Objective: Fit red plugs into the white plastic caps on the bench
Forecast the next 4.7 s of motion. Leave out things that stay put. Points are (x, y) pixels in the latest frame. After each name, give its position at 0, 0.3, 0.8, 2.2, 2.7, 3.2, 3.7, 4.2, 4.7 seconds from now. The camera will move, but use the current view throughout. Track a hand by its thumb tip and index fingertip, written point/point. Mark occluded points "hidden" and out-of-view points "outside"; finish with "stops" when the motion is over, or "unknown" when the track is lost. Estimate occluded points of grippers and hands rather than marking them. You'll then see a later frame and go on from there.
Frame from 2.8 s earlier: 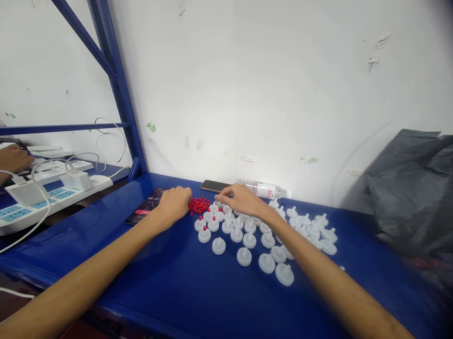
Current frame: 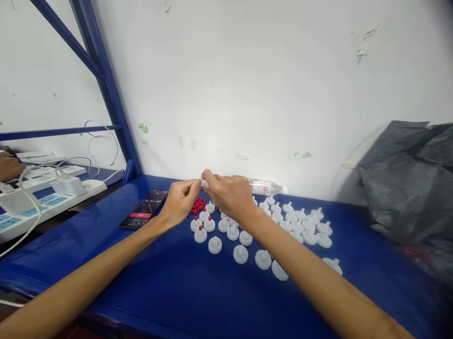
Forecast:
white plastic cap: (204, 184) (198, 178) (246, 155) hidden hidden hidden hidden hidden hidden
white plastic cap: (210, 225) (210, 225) (210, 225) (210, 225) (214, 222) (219, 218) (223, 215) (241, 199) hidden
small red plug: (210, 218) (210, 218) (210, 218) (210, 218) (210, 218) (210, 218) (217, 208) hidden hidden
left hand: (209, 177)/(188, 199) (199, 174)/(183, 200) (214, 197)/(198, 215) (183, 196)/(187, 199) (186, 195)/(185, 202) (187, 185)/(188, 193) (216, 208)/(214, 210) (199, 185)/(191, 200) (188, 181)/(193, 188)
right hand: (204, 182)/(202, 184) (199, 175)/(195, 181) (243, 160)/(241, 154) (211, 233)/(201, 230) (209, 237)/(202, 232) (207, 234)/(199, 226) (222, 215)/(218, 221) (240, 200)/(231, 205) (212, 226)/(201, 221)

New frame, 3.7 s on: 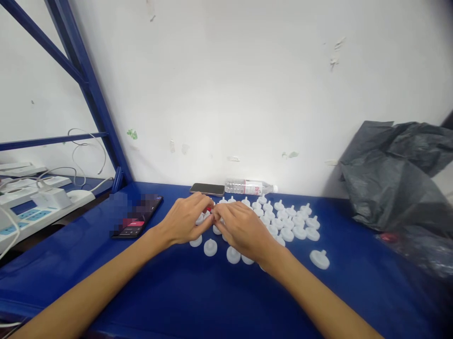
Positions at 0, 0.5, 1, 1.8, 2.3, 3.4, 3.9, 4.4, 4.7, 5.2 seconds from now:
white plastic cap: (218, 218) (234, 201) hidden hidden hidden hidden hidden hidden hidden hidden
white plastic cap: (195, 241) (195, 241) (195, 241) (195, 241) (188, 248) (216, 220) (218, 218) (220, 217) (221, 216) (218, 238)
small red plug: (196, 233) (196, 233) (196, 233) (196, 233) (188, 241) (212, 212) hidden hidden hidden hidden
left hand: (211, 212)/(208, 214) (193, 190)/(185, 205) (181, 186)/(186, 193) (183, 198)/(188, 200) (182, 201)/(190, 204) (213, 212)/(207, 217) (219, 194)/(196, 210) unknown
right hand: (217, 218)/(213, 225) (233, 202)/(225, 208) (207, 229)/(196, 226) (202, 238)/(193, 233) (194, 252)/(189, 248) (215, 219)/(212, 225) (216, 211)/(209, 218) (236, 199)/(226, 198) (224, 216)/(213, 212) (217, 230)/(216, 239)

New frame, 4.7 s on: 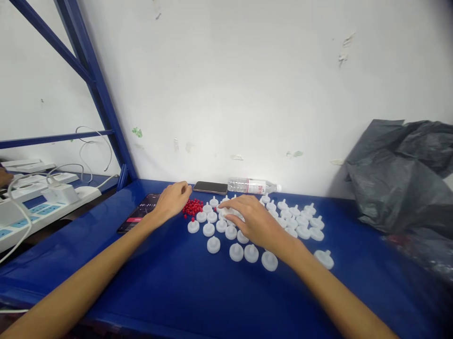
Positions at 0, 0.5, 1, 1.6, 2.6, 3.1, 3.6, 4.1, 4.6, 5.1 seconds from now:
white plastic cap: (224, 214) (221, 236) (227, 241) stops
white plastic cap: (201, 217) (201, 217) (201, 217) (201, 217) (201, 217) (201, 217) (204, 216) (223, 210) (226, 212) (248, 196)
left hand: (189, 187)/(186, 197) (190, 193)/(195, 192) (188, 193)/(192, 193) (180, 198)/(187, 202) (184, 199)/(187, 206) (192, 193)/(196, 197) (203, 204)/(197, 213) (219, 200)/(214, 209) (220, 206)/(209, 217) (190, 185)/(190, 192)
right hand: (227, 214)/(217, 210) (220, 227)/(219, 236) (225, 231)/(226, 238) (220, 226)/(223, 240) (208, 233)/(201, 232) (225, 214)/(215, 217) (224, 212)/(219, 217) (219, 213)/(218, 201) (222, 212)/(216, 206) (244, 195)/(243, 194)

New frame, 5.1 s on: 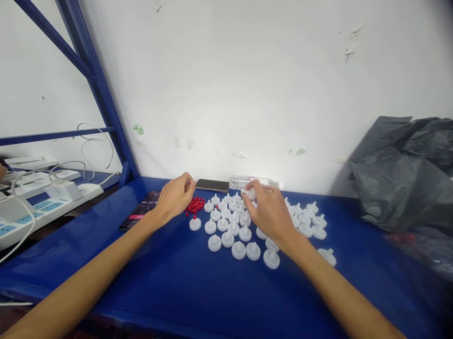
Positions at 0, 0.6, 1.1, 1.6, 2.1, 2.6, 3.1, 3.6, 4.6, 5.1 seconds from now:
white plastic cap: (249, 194) (239, 205) hidden hidden hidden hidden hidden hidden hidden hidden
white plastic cap: (195, 224) (195, 224) (195, 224) (195, 224) (195, 224) (195, 224) (211, 215) (227, 205) (245, 194) (241, 203)
small red plug: (195, 217) (195, 217) (195, 217) hidden hidden hidden hidden (221, 201) hidden hidden
left hand: (191, 183)/(191, 189) (190, 197)/(196, 202) (205, 191)/(204, 199) (217, 206)/(216, 213) (215, 201)/(218, 205) (206, 205)/(198, 213) (207, 197)/(200, 206) (220, 204)/(217, 207) (198, 195)/(197, 201) (196, 198)/(198, 203)
right hand: (245, 192)/(244, 192) (233, 201)/(230, 203) (229, 205)/(225, 206) (224, 211)/(218, 212) (229, 206)/(223, 211) (230, 207)/(222, 208) (223, 209)/(218, 200) (224, 207)/(221, 197) (244, 196)/(240, 183) (235, 203)/(232, 199)

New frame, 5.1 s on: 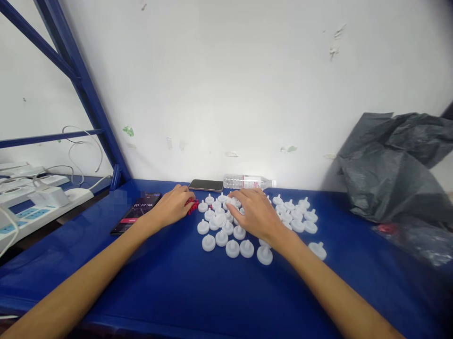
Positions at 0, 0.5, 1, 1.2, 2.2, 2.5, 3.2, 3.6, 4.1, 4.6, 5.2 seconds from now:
left hand: (190, 199)/(192, 204) (205, 205)/(211, 206) (205, 207)/(210, 209) (206, 208)/(209, 210) (192, 194)/(190, 202) (194, 188)/(192, 200) (182, 184)/(193, 189) (184, 184)/(193, 190) (191, 189)/(196, 191) (192, 191)/(197, 193) (193, 193)/(198, 192)
right hand: (229, 202)/(226, 199) (234, 205)/(231, 206) (233, 205)/(230, 206) (232, 205)/(229, 207) (230, 202)/(229, 205) (229, 198)/(235, 212) (325, 180)/(315, 194) (309, 194)/(306, 205) stops

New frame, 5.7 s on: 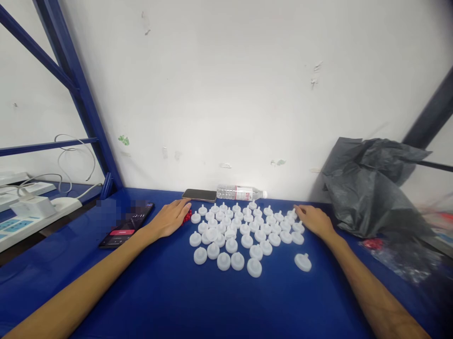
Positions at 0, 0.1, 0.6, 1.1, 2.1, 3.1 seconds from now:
left hand: (187, 205)/(192, 202) (187, 205)/(192, 202) (186, 205)/(191, 201) (186, 203)/(190, 202) (184, 207)/(185, 211) (184, 196)/(184, 199)
right hand: (295, 207)/(294, 215) (295, 207)/(294, 215) (295, 207)/(293, 214) (295, 206)/(293, 214) (287, 204)/(287, 211) (280, 193)/(277, 192)

